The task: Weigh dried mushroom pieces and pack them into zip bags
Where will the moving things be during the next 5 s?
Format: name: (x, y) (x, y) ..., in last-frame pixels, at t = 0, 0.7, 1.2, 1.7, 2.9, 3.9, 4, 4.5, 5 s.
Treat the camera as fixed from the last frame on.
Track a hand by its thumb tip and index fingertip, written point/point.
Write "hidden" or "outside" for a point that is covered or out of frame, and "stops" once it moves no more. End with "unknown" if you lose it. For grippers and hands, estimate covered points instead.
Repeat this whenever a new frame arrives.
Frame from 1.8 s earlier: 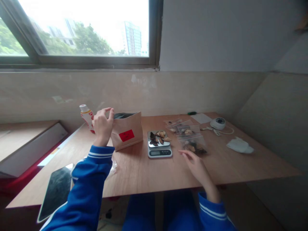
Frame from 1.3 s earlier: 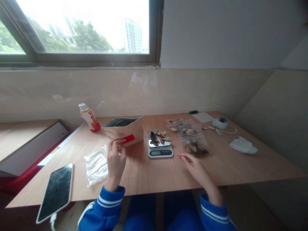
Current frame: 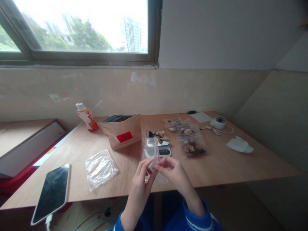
clear zip bag: (154, 159) (139, 152) (141, 156) (146, 158) (144, 159) stops
bunch of dried mushroom pieces: (159, 137) (159, 137) (158, 138) (162, 136) (159, 136) (139, 160) (139, 159) (141, 160) (140, 165)
pale dried mushroom slice: (161, 133) hidden hidden hidden hidden hidden (158, 134) (156, 130) (143, 154)
left hand: (154, 171)/(154, 160) (135, 161)/(132, 157) (140, 161)/(137, 161) (143, 160)/(140, 159) (139, 160)/(137, 160) (137, 162)/(134, 161) (137, 163)/(134, 161) (139, 162)/(136, 161) (136, 162)/(133, 161)
right hand: (154, 164)/(156, 167) (156, 140)/(162, 134) (159, 141)/(159, 138) (167, 135)/(165, 132) (158, 136)/(159, 131) (156, 134)/(156, 129) (157, 135)/(156, 131) (155, 135)/(154, 124) (151, 136)/(151, 130)

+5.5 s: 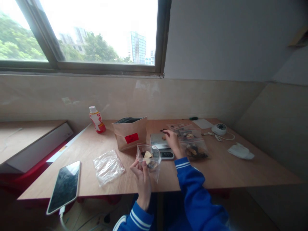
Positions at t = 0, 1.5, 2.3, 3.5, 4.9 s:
clear zip bag: (149, 161) (145, 162) (148, 166) (160, 161) (155, 166)
bunch of dried mushroom pieces: (149, 162) (145, 165) (150, 171) (163, 164) (158, 169)
pale dried mushroom slice: (148, 155) (143, 161) (145, 168) (156, 163) (152, 169)
dark dried mushroom piece: (163, 131) (140, 152) hidden hidden hidden
right hand: (166, 135)/(161, 132) (154, 159)/(151, 155) (167, 155)/(164, 149) (182, 152)/(177, 151) (170, 155)/(169, 155)

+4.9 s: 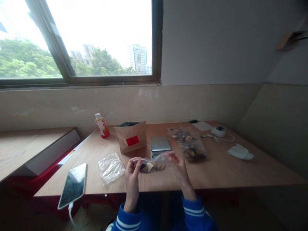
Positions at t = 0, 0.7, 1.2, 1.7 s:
left hand: (141, 160)/(140, 160) (143, 160)/(143, 158) (147, 162)/(146, 163) (148, 163)/(147, 162)

